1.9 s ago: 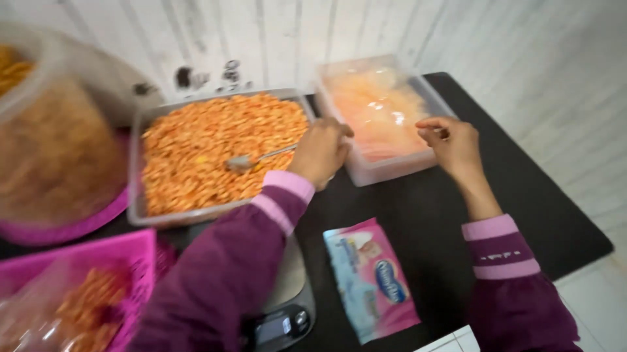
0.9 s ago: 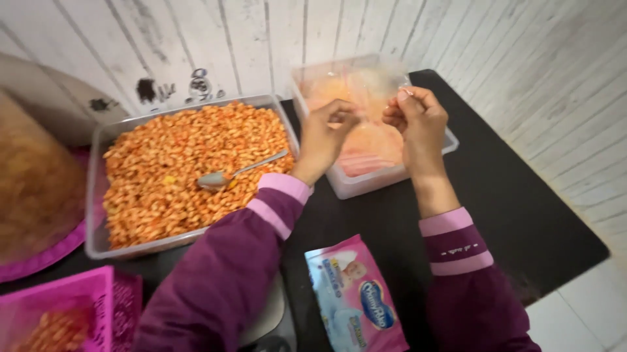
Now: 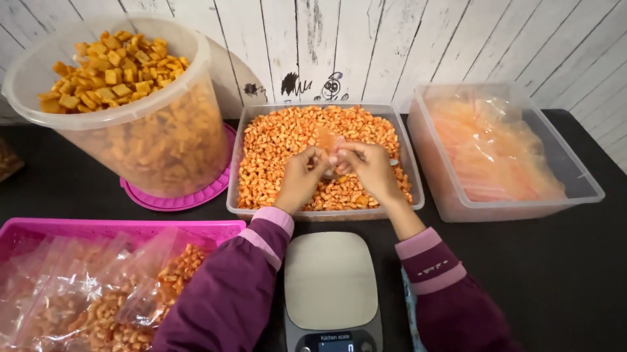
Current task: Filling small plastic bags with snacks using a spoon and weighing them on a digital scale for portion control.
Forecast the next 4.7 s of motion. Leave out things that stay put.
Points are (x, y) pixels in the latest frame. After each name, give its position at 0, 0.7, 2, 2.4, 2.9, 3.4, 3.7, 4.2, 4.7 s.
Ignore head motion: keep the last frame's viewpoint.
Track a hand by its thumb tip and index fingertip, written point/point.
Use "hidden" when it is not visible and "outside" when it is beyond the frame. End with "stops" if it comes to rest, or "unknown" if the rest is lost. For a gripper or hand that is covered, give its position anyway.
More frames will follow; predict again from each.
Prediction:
metal spoon: (349, 170) (349, 170) (353, 167) (360, 144) (343, 144) (355, 162) (369, 154) (352, 141) (355, 168)
small clear zip bag: (328, 146) (333, 159) (304, 156) (305, 157) (311, 158) (312, 162) (299, 151) (313, 156) (319, 167)
left hand: (334, 161)/(331, 164) (354, 181)/(331, 127) (302, 152)/(298, 151) (308, 154)/(300, 155) (330, 164)/(315, 151) (319, 145)/(318, 141) (312, 147)/(308, 141) (324, 162)/(313, 150) (320, 143)/(331, 137)
right hand: (339, 150)/(334, 145) (343, 158)/(340, 162) (363, 152)/(366, 144) (388, 129)/(391, 120) (366, 135)/(367, 118) (374, 135)/(370, 132) (397, 133)/(396, 126) (371, 129)/(371, 121) (374, 152)/(386, 127)

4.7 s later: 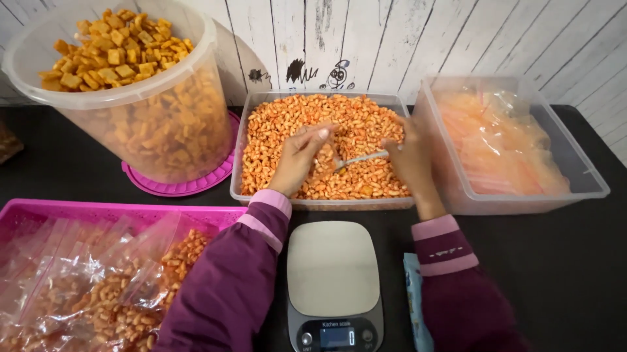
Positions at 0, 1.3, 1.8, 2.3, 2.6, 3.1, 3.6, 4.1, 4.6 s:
small clear zip bag: (325, 156) (327, 271) (312, 267) (190, 339) outside hidden hidden hidden hidden
left hand: (327, 132)/(338, 125) (301, 242)/(304, 222) (302, 254)/(305, 246) (156, 331)/(168, 339) outside/(95, 330) (336, 218)/(340, 197) (474, 148)/(484, 135) (479, 147)/(489, 129) (532, 140)/(538, 141)
right hand: (380, 143)/(393, 117) (380, 238)/(379, 226) (304, 256)/(300, 246) (158, 306)/(147, 301) (133, 340)/(111, 319) (386, 192)/(379, 181) (511, 160)/(514, 145) (524, 145)/(521, 139) (546, 142)/(547, 136)

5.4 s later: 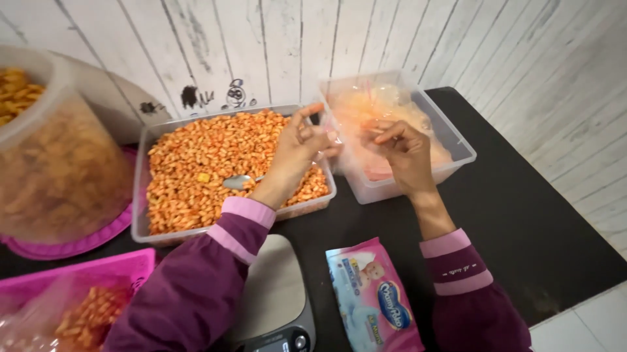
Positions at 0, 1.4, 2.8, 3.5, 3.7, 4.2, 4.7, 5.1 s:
metal spoon: (257, 179) (257, 179) (257, 179) (257, 179) (259, 178) (264, 176) (268, 174) (274, 151)
small clear zip bag: (343, 139) (240, 179) (241, 159) (234, 179) (243, 180) (230, 178) (214, 173) (203, 171)
left hand: (335, 134)/(320, 107) (248, 188)/(236, 166) (244, 173)/(240, 168) (232, 184)/(232, 164) (246, 192)/(236, 153) (241, 181)/(230, 162) (238, 180)/(215, 158) (203, 174)/(190, 158)
right hand: (370, 144)/(379, 141) (247, 177)/(243, 171) (237, 181)/(243, 177) (243, 193)/(238, 194) (252, 190)/(233, 162) (238, 172)/(237, 156) (290, 170)/(290, 164) (291, 126)/(288, 127)

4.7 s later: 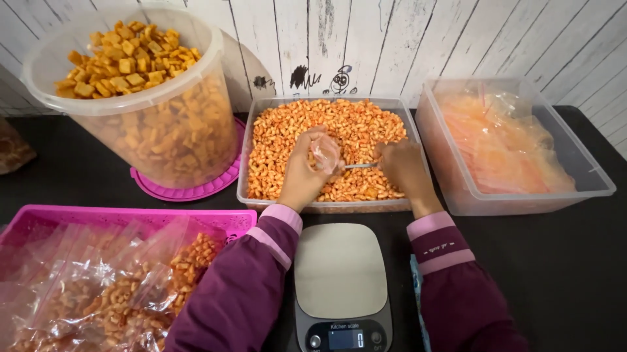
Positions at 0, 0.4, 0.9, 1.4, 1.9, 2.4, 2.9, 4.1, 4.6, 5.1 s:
metal spoon: (357, 166) (383, 144) (377, 148) (354, 148) (400, 126) (391, 145) (354, 142) hidden (372, 172) (372, 172)
small clear zip bag: (324, 154) (310, 150) (309, 152) (325, 158) (316, 147) (318, 151) (330, 154) (342, 170) (359, 234) (334, 269)
left hand: (345, 166)/(328, 140) (309, 154)/(303, 136) (314, 161)/(301, 140) (336, 171)/(323, 152) (324, 158)/(311, 135) (323, 163)/(312, 141) (343, 170)/(324, 141) (350, 177)/(337, 135) (350, 233)/(349, 211) (317, 245)/(308, 219)
right hand: (380, 166)/(381, 160) (406, 121)/(401, 122) (408, 130)/(405, 122) (374, 127)/(369, 119) (439, 100)/(428, 96) (425, 122)/(419, 117) (369, 125)/(363, 122) (345, 170)/(345, 164) (366, 214)/(371, 203) (371, 236)/(371, 220)

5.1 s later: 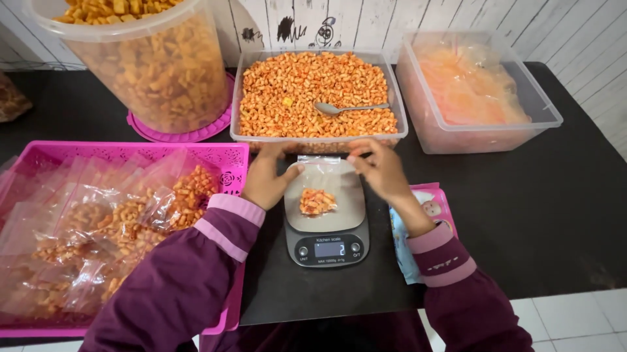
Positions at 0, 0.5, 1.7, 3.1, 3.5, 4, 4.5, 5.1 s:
metal spoon: (352, 108) (352, 108) hidden (388, 40) (391, 37) (378, 38) (356, 55) (373, 79)
small clear zip bag: (317, 190) (317, 190) (330, 98) (319, 92) (320, 87) (321, 88) (321, 89) (297, 83)
left hand: (303, 167)/(295, 146) (304, 163)/(294, 143) (335, 125)/(333, 94) (317, 98)/(321, 85) (316, 98)/(323, 93) (319, 93)/(321, 94) (316, 91)/(320, 93) (289, 77)/(294, 79)
right hand: (350, 157)/(350, 145) (361, 150)/(360, 141) (335, 85)/(335, 77) (413, 31)/(421, 31) (419, 11)/(420, 16) (414, 10)/(413, 13) (387, 33)/(386, 32) (399, 66)/(404, 62)

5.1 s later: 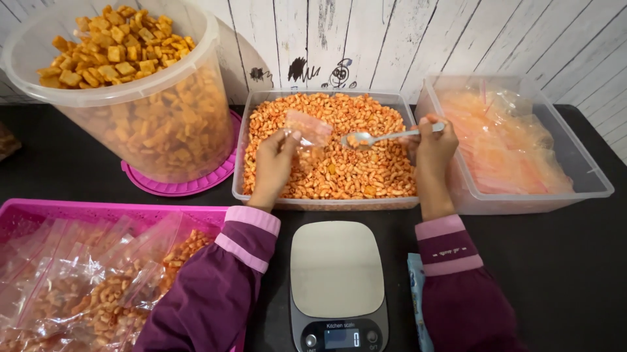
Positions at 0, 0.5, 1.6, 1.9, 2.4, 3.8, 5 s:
metal spoon: (392, 135) (370, 154) (365, 175) stops
small clear zip bag: (307, 141) (327, 159) (337, 276) (337, 276) (337, 276) outside hidden
left hand: (298, 133)/(303, 134) (330, 153)/(324, 144) (313, 252)/(314, 227) (313, 248)/(313, 226) (315, 249)/(317, 230) outside (463, 162)/(484, 161)
right hand: (422, 120)/(428, 116) (361, 141)/(376, 120) (372, 239)/(371, 225) (399, 233)/(395, 222) (369, 231)/(366, 219) (137, 350)/(122, 341) (507, 186)/(499, 171)

